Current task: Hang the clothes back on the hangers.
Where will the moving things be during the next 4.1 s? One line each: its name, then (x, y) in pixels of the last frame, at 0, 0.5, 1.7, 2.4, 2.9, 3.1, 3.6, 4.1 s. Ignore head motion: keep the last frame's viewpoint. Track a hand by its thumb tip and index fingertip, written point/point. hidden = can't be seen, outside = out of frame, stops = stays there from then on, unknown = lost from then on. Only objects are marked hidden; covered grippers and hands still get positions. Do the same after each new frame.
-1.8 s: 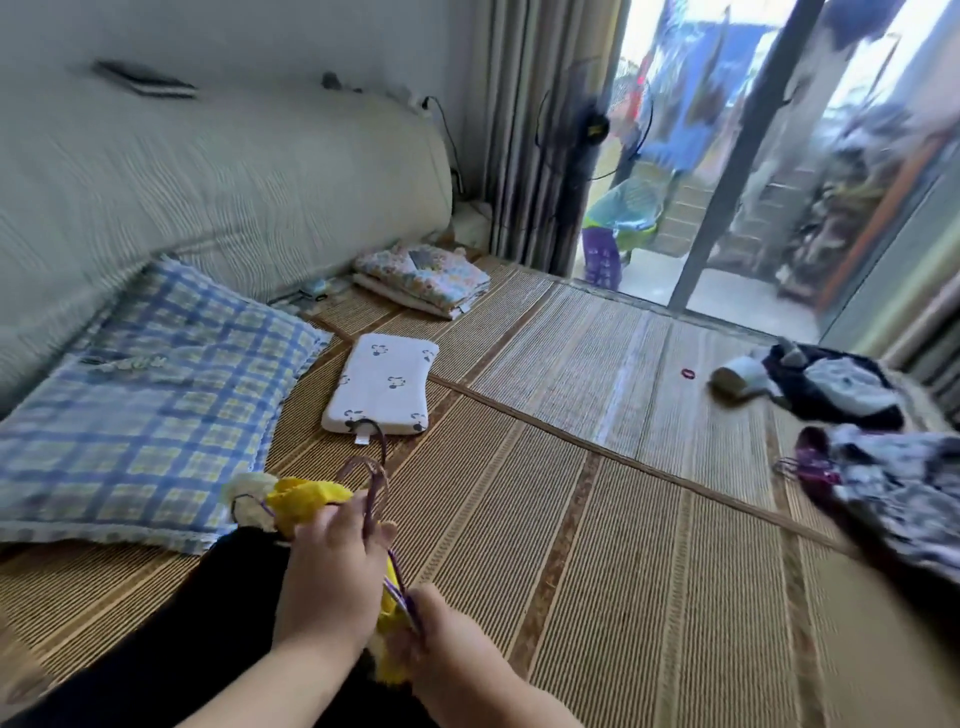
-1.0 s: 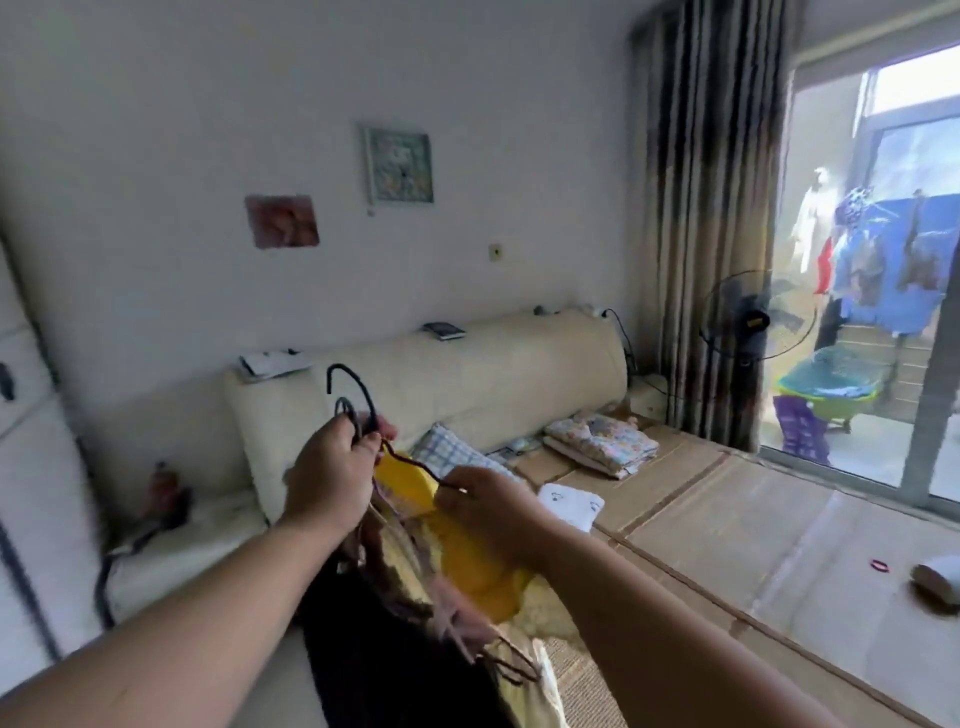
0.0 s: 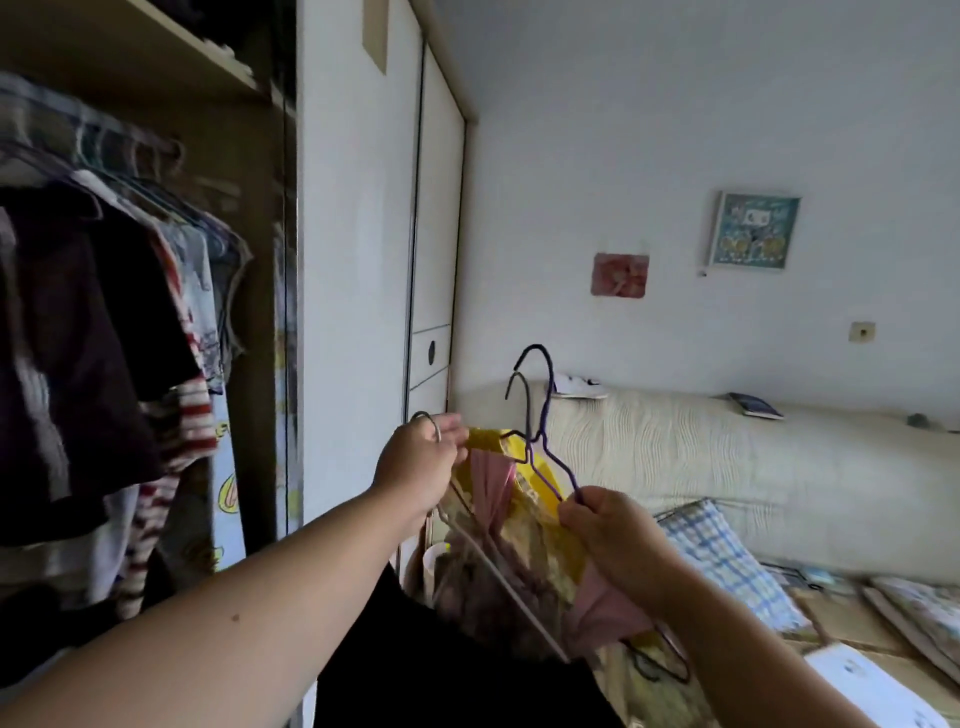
bunch of black, yellow and pink clothes on hangers: (487, 645) (384, 594) (39, 231) outside outside outside outside outside
left hand: (447, 443)/(465, 418) (399, 389)/(419, 371) outside outside outside outside (33, 126)/(35, 90) (284, 365)/(297, 323)
right hand: (556, 507)/(563, 531) (432, 472)/(428, 520) (5, 159)/outside outside outside outside (44, 170)/(56, 121) (295, 371)/(303, 318)

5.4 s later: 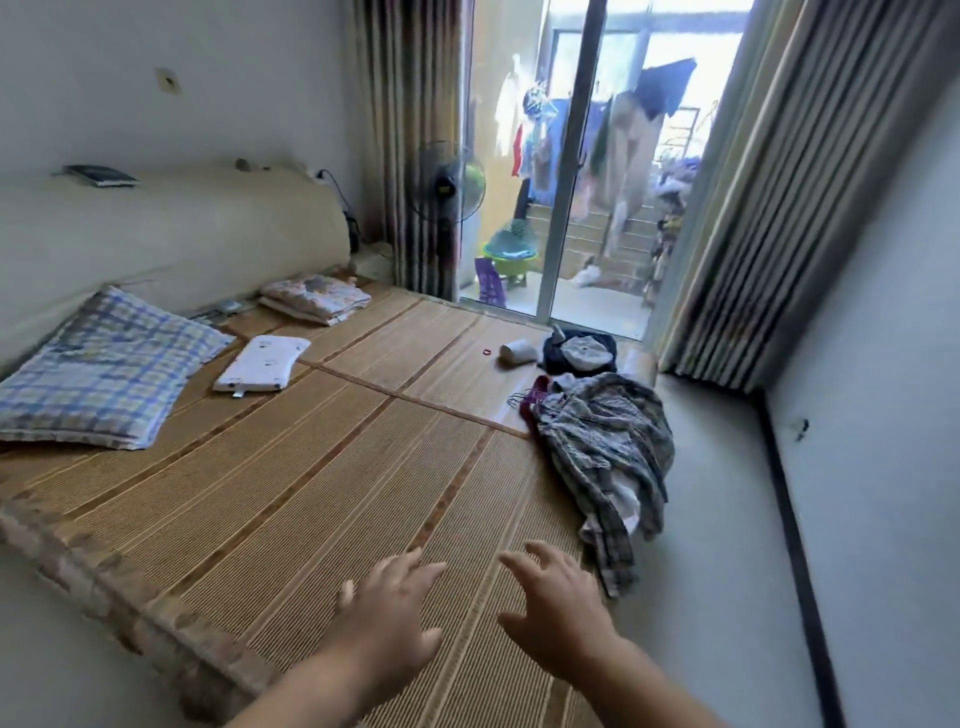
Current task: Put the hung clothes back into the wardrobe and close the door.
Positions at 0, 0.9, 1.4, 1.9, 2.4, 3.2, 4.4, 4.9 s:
bunch of plaid, white and magenta shirts on hangers: (603, 447) (603, 447) (603, 447) (603, 447) (603, 447) (570, 439) (604, 353) (672, 299)
left hand: (444, 619)/(445, 550) (819, 480)/(795, 448) (701, 356)/(691, 342) (656, 336)/(641, 329) (606, 362)/(589, 357) (561, 402)/(548, 403) (582, 300)/(575, 301) (668, 244)/(671, 229)
right hand: (496, 609)/(494, 541) (903, 506)/(881, 472) (733, 366)/(722, 350) (678, 328)/(662, 319) (621, 347)/(603, 341) (554, 400)/(532, 387) (611, 303)/(611, 301) (666, 261)/(665, 268)

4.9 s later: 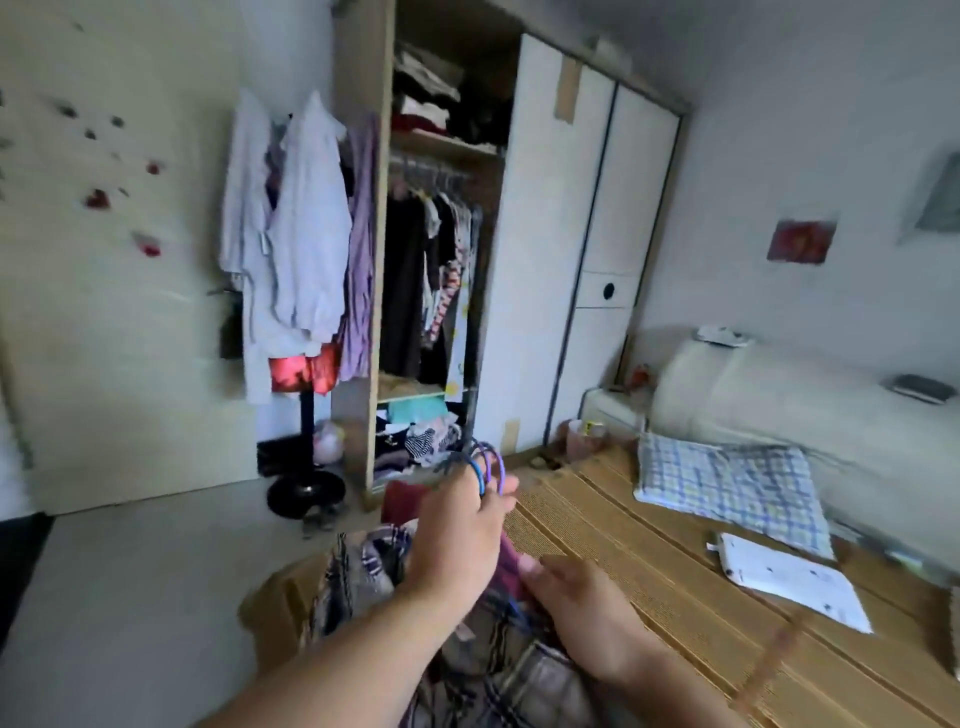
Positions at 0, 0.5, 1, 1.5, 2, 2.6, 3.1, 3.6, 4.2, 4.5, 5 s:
bunch of plaid, white and magenta shirts on hangers: (480, 660) (228, 449) (205, 385) (235, 336) (276, 301) (365, 271) (402, 250) (431, 244) (444, 237) stops
left hand: (497, 485)/(521, 476) (268, 338)/(266, 347) (226, 283)/(239, 281) (252, 260)/(252, 253) (311, 257)/(312, 253) (396, 241)/(396, 244) (429, 224)/(428, 223) (441, 210)/(442, 212) (445, 188)/(447, 190) (443, 193)/(441, 196) (436, 187)/(439, 186)
right hand: (515, 556)/(534, 608) (271, 399)/(267, 412) (239, 321)/(240, 336) (247, 308)/(255, 299) (308, 293)/(312, 292) (395, 271)/(400, 270) (432, 250)/(435, 248) (448, 239)/(452, 236) (450, 214)/(454, 213) (450, 218)/(454, 216) (442, 212)/(448, 210)

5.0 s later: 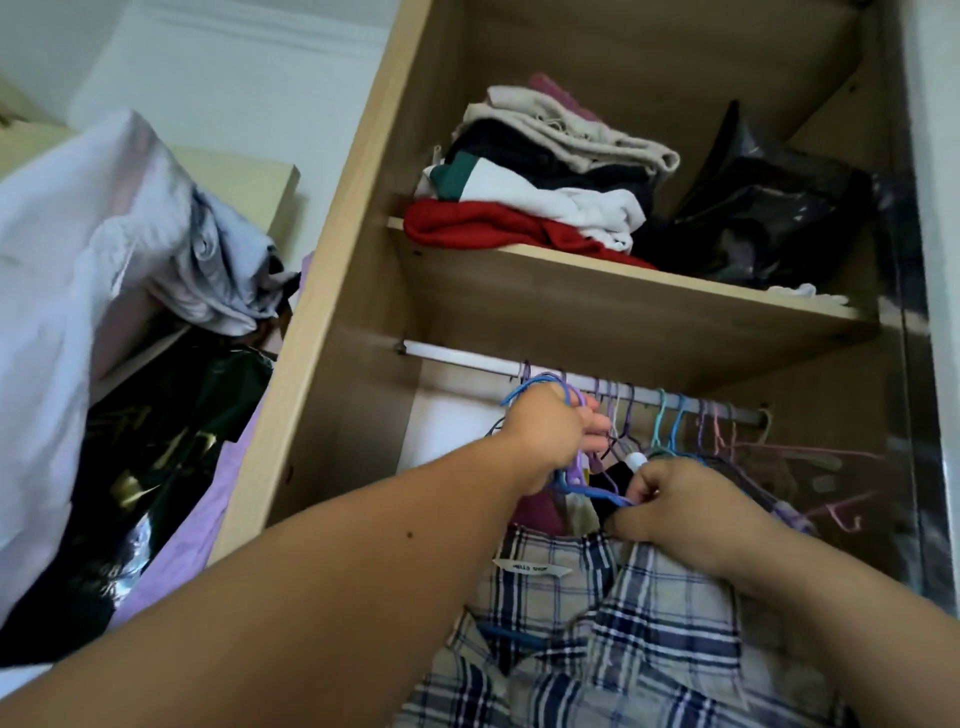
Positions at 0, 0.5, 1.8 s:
bunch of plaid, white and magenta shirts on hangers: (593, 653) (525, 497) (484, 471)
left hand: (580, 414)/(595, 412) (533, 326)/(544, 330) (452, 369)/(471, 343)
right hand: (598, 525)/(634, 520) (516, 387)/(536, 391) (477, 404)/(474, 398)

